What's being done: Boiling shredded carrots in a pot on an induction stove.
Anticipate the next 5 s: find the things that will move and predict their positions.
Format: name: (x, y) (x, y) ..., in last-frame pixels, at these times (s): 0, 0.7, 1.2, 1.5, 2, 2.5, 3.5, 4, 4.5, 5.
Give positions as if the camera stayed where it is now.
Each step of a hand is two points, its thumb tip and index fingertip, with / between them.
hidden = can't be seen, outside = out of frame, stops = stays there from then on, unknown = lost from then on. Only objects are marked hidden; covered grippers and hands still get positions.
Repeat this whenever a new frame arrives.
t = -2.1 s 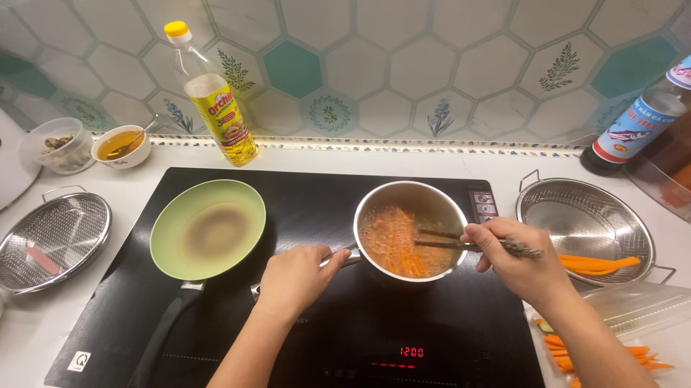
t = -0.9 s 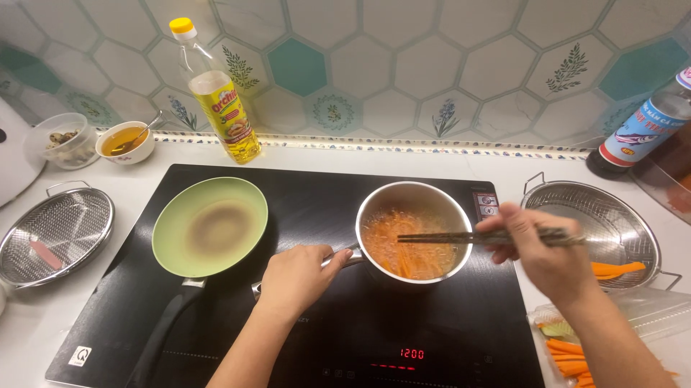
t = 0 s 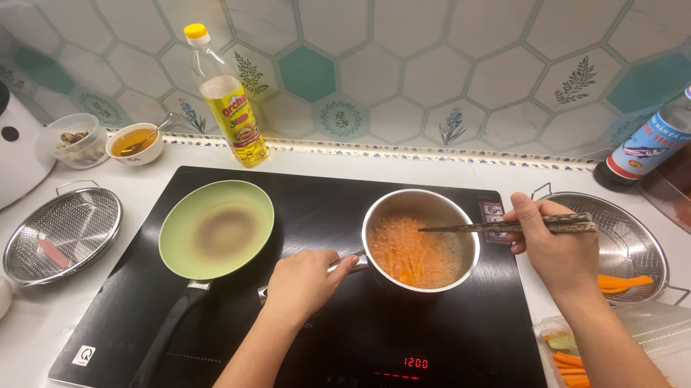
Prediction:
pair of dark wooden chopsticks: (507, 226) (507, 233) (479, 233) (467, 230) (496, 232) (503, 245) (493, 244) (468, 253) (483, 250) (493, 250)
left hand: (351, 260)/(332, 272) (350, 259)/(330, 275) (352, 260)/(330, 276) (351, 259)/(330, 276) (356, 248)/(343, 243) (378, 226)/(377, 224) (389, 236)/(377, 214) (344, 257)/(323, 280) (343, 257)/(329, 278) (343, 257)/(330, 271)
right hand: (516, 198)/(507, 219) (547, 200)/(519, 227) (499, 206)/(482, 226) (488, 202)/(472, 225) (541, 200)/(510, 229) (536, 219)/(508, 249) (505, 225)/(492, 242) (469, 255)/(462, 244) (487, 236)/(473, 238) (503, 235)/(494, 234)

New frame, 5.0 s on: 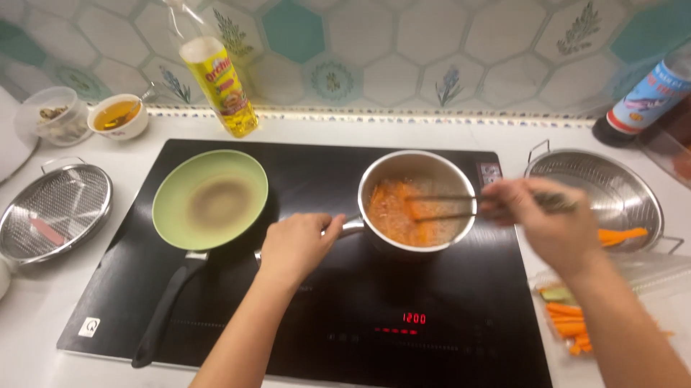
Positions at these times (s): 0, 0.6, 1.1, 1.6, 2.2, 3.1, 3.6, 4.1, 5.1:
pair of dark wooden chopsticks: (489, 206) (481, 210) (496, 198) (472, 216) (477, 210) (481, 203) (475, 213) stops
right hand: (500, 190)/(490, 189) (485, 193)/(472, 198) (498, 181)/(493, 183) (479, 201)/(467, 203) (476, 197)/(469, 198) (485, 184)/(474, 197) (484, 192)/(468, 201) (490, 183)/(472, 187) (533, 176)/(500, 202)

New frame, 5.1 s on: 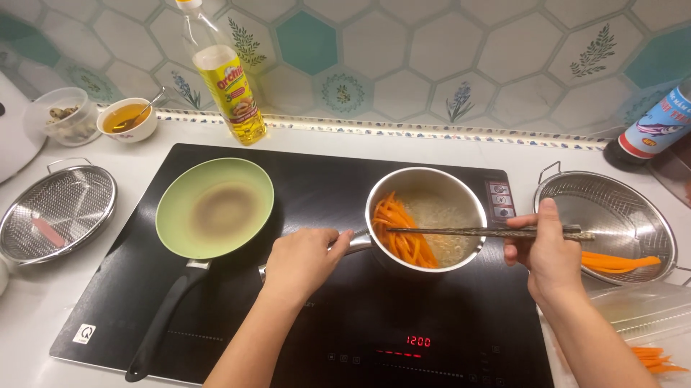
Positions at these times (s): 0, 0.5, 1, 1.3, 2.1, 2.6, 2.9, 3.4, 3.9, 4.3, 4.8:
pair of dark wooden chopsticks: (490, 232) (522, 224) (508, 227) (488, 243) (509, 230) (519, 224) (495, 238) (494, 242) (494, 240) (478, 244) (507, 232)
bunch of shredded carrots: (403, 232) (408, 233) (411, 232) (404, 229) (409, 230) (411, 227) (406, 228) (407, 226) (407, 229) (416, 228) (411, 232)
right hand: (550, 201)/(514, 225) (559, 192)/(530, 221) (513, 213)/(506, 224) (489, 229)/(482, 240) (516, 213)/(504, 224) (525, 207)/(518, 217) (498, 230)/(488, 230) (503, 235)/(491, 232) (495, 229)/(484, 231) (481, 237)/(471, 237) (508, 224)/(501, 224)

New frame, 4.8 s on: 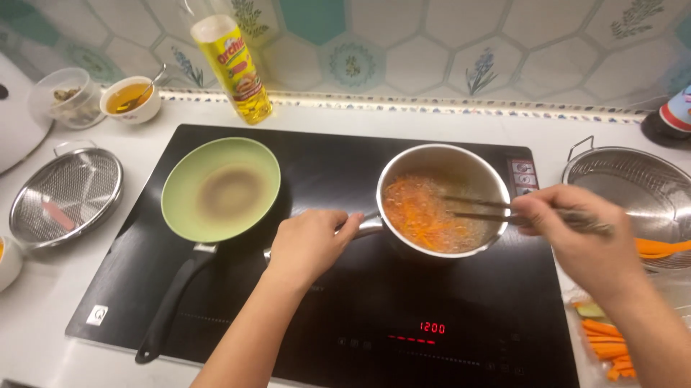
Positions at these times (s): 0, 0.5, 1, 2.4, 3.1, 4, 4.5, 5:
pair of dark wooden chopsticks: (526, 216) (501, 229) (521, 219) (519, 206) (544, 198) (523, 218) (533, 215) (484, 225)
right hand: (526, 207)/(519, 207) (502, 224)/(496, 220) (523, 209)/(515, 210) (595, 164)/(540, 197) (563, 174)/(547, 188) (525, 198)/(514, 213) (543, 181)/(530, 209) (487, 217)/(479, 225)

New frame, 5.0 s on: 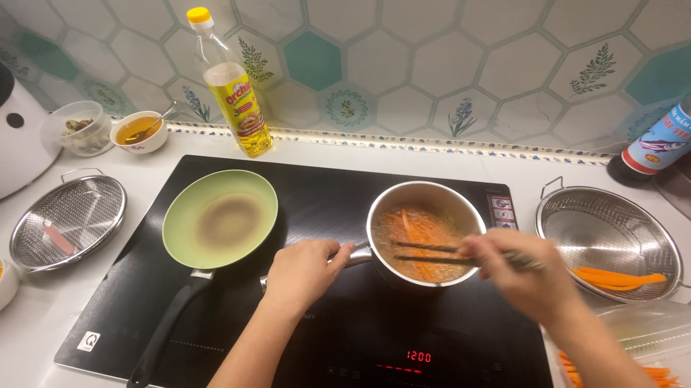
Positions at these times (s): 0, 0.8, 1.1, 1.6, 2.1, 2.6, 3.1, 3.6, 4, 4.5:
pair of dark wooden chopsticks: (469, 255) (468, 259) (501, 243) (475, 257) (508, 232) (474, 257) (519, 223) (472, 252) (494, 240) (510, 236)
right hand: (470, 248)/(464, 255) (471, 253)/(464, 259) (506, 223)/(498, 235) (484, 244)/(472, 250) (507, 224)/(499, 221) (477, 248)/(470, 250) (544, 194)/(522, 210) (461, 219)/(466, 248) (541, 199)/(505, 233) (563, 200)/(523, 231)

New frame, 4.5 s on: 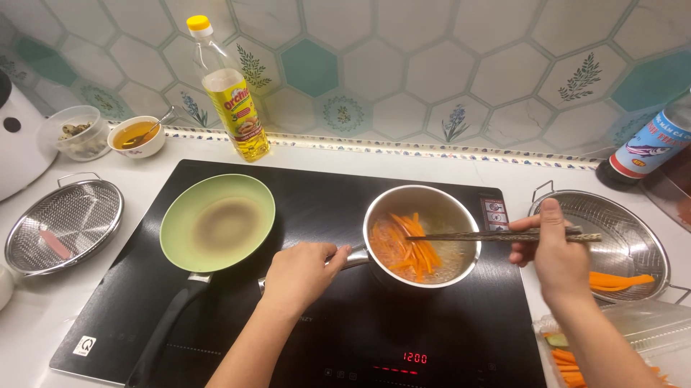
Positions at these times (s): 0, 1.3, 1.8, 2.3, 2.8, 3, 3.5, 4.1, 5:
pair of dark wooden chopsticks: (503, 236) (475, 264) (487, 255) (477, 263) (484, 248) (507, 222) (473, 224) (515, 220) (468, 230)
right hand: (553, 200)/(515, 231) (485, 252)/(474, 255) (485, 245)/(479, 248) (475, 246)/(469, 261) (478, 230)/(470, 246) (508, 194)/(491, 217) (471, 205)/(463, 222) (543, 183)/(511, 215) (464, 206)/(456, 226)

